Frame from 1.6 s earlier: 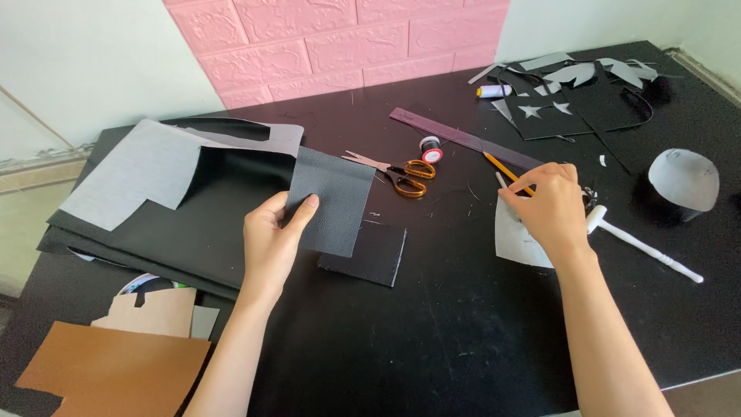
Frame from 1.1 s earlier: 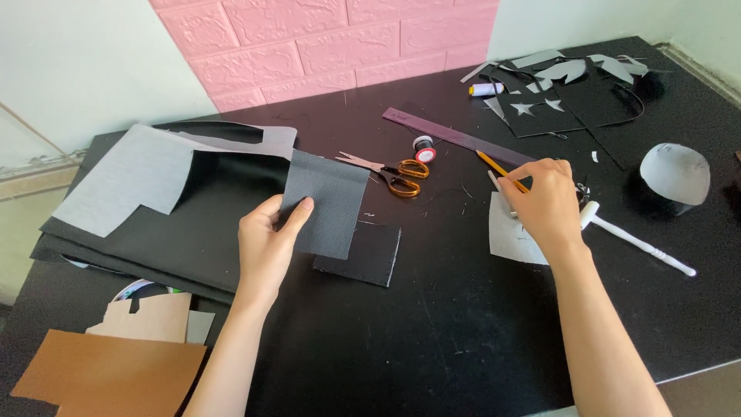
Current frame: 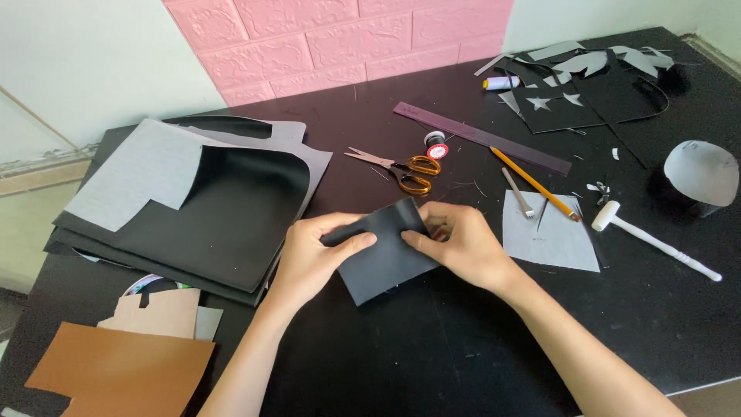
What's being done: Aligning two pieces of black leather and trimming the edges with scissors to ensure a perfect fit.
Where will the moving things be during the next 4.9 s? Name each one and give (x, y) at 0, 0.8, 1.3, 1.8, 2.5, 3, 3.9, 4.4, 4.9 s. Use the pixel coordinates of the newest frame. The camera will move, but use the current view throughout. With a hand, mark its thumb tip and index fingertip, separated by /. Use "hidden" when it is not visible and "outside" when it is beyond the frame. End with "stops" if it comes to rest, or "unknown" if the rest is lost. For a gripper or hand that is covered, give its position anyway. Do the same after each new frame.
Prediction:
plain black leather square: (382, 251) (376, 254) (385, 248) (400, 250) (404, 242) (416, 251) stops
black leather piece with stitched edges: (372, 259) (372, 259) (384, 273) (372, 203) (375, 199) (391, 210) hidden hidden hidden
left hand: (377, 235)/(373, 217) (337, 241)/(337, 224) (356, 255)/(347, 233) (371, 232)/(369, 216) (379, 229)/(380, 218) (393, 240)/(395, 225) (390, 236)/(390, 223) (388, 235)/(391, 225) (387, 226)/(389, 222)
right hand: (406, 234)/(405, 229) (408, 250)/(425, 229) (391, 262)/(402, 227) (397, 225)/(400, 231) (404, 209)/(407, 219) (409, 211)/(414, 219) (410, 208)/(418, 223) (408, 208)/(409, 219) (409, 207)/(408, 211)

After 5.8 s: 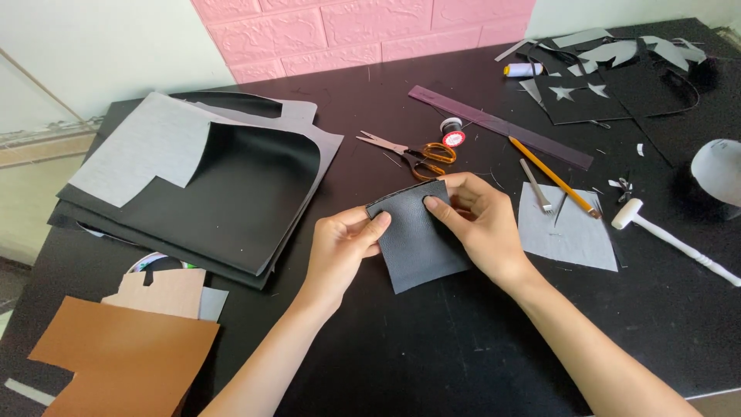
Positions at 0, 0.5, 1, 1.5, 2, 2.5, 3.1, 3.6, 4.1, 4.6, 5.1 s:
plain black leather square: (419, 237) (421, 239) (427, 238) (428, 235) (428, 231) (418, 233) (413, 244) (368, 253) (368, 259) stops
orange-handled scissors: (411, 153) (411, 153) (411, 153) (411, 153) (411, 153) (411, 153) (411, 153) (411, 153) (411, 154) (416, 118) (452, 55)
left hand: (395, 215)/(397, 207) (400, 217)/(396, 207) (392, 208)/(398, 204) (386, 209)/(380, 200) (388, 216)/(383, 209) (380, 213)/(378, 210) (406, 226)/(400, 216) (369, 231)/(371, 225) (373, 239)/(377, 229) (364, 235)/(371, 231) (365, 235)/(359, 243)
right hand: (421, 199)/(424, 189) (422, 199)/(424, 193) (427, 196)/(427, 194) (431, 191)/(431, 192) (428, 191)/(431, 191) (423, 194)/(423, 195) (416, 207)/(420, 201) (487, 171)/(488, 165) (418, 137)/(419, 136) (407, 121)/(415, 112) (445, 59)/(462, 50)

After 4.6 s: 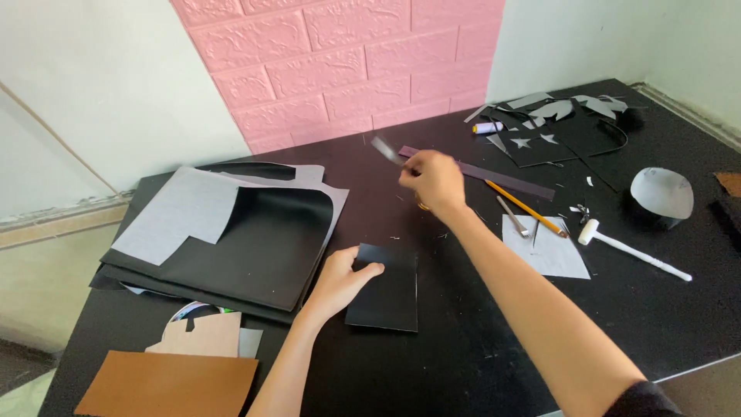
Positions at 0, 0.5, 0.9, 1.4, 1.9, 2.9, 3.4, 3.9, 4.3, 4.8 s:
plain black leather square: (383, 288) (384, 288) (388, 277) (370, 231) (377, 229) (305, 224) (388, 236) (402, 239) stops
black leather piece with stitched edges: hidden hidden hidden hidden hidden (325, 222) (403, 199) (403, 200) (404, 202) (402, 211)
orange-handled scissors: (410, 171) (435, 128) (509, 99) (446, 204) (457, 208) (447, 225) (416, 279) (437, 255) stops
left hand: (380, 266)/(384, 264) (382, 266)/(376, 274) (375, 256)/(379, 251) (349, 221)/(348, 218) (356, 220)/(355, 217) (301, 211)/(311, 210) (350, 222)/(354, 217) (366, 224)/(367, 217) (370, 229)/(367, 221) (366, 222)/(370, 215)
right hand: (402, 174)/(408, 167) (430, 129)/(441, 122) (509, 89)/(509, 95) (453, 194)/(427, 192) (418, 232)/(418, 226) (426, 244)/(436, 235) (432, 267)/(431, 262) (450, 211)/(436, 198) (437, 214)/(435, 202) (435, 219)/(435, 211)

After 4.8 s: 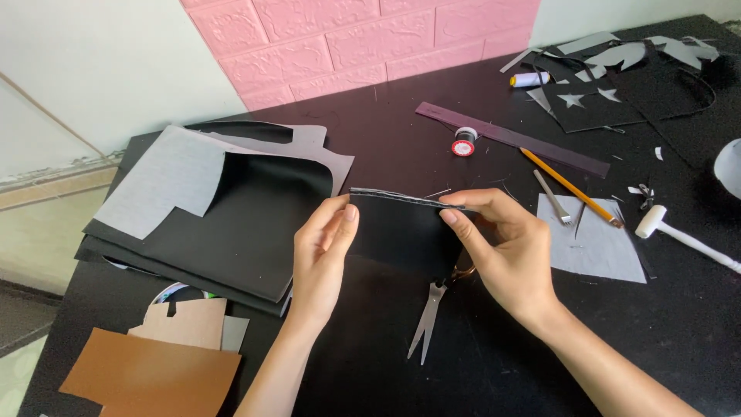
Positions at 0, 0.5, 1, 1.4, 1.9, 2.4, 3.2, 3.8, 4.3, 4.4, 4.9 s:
plain black leather square: (403, 235) (401, 232) (397, 235) (397, 236) (404, 242) (413, 242) stops
black leather piece with stitched edges: (405, 197) (401, 208) (396, 212) (395, 209) (404, 198) stops
right hand: (447, 210)/(447, 199) (448, 219)/(446, 209) (446, 220)/(444, 207) (448, 218)/(445, 207) (446, 208)/(443, 197) (450, 203)/(447, 192) (444, 210)/(442, 192) (432, 218)/(431, 208) stops

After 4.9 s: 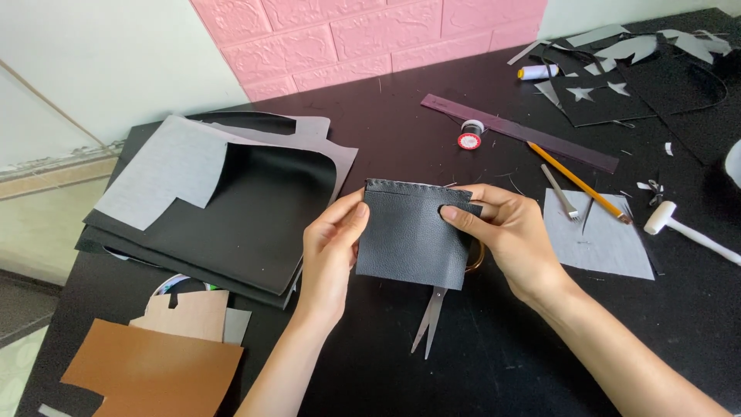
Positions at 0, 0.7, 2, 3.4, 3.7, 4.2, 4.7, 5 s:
plain black leather square: (416, 240) (414, 243) (440, 238) (417, 246) (415, 247) (412, 247) (416, 252) (417, 253)
black leather piece with stitched edges: (416, 189) (413, 197) (422, 227) (414, 201) stops
left hand: (370, 203)/(375, 182) (393, 211)/(400, 203) (436, 260)/(430, 202) (382, 207)/(399, 198) (381, 205)/(397, 198) (378, 206)/(392, 198) (378, 203)/(400, 197) (379, 202)/(405, 204)
right hand: (442, 210)/(441, 200) (437, 217)/(435, 202) (450, 208)/(439, 202) (437, 220)/(436, 206) (432, 220)/(431, 205) (438, 214)/(430, 213) stops

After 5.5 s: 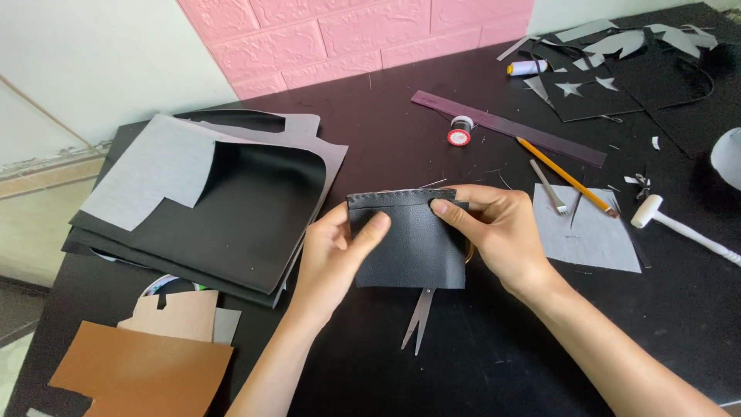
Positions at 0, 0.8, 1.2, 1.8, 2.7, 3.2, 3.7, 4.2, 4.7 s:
plain black leather square: (410, 246) (414, 241) (415, 233) (412, 231) (399, 230) (406, 242) (414, 234) stops
black leather piece with stitched edges: (402, 198) (409, 205) (413, 217) (411, 227) (395, 203) (398, 200) (411, 183) stops
left hand: (390, 214)/(392, 206) (402, 227)/(403, 214) (408, 236)/(409, 217) (403, 232)/(417, 222) (380, 217)/(383, 208) (389, 216)/(389, 209) (391, 216)/(394, 230) (395, 215)/(387, 250) (399, 210)/(391, 247)
right hand: (435, 207)/(429, 201) (444, 197)/(432, 194) (445, 194)/(430, 194) (441, 198)/(425, 200) (426, 206)/(421, 192) (417, 218)/(422, 215) (423, 201)/(428, 205) stops

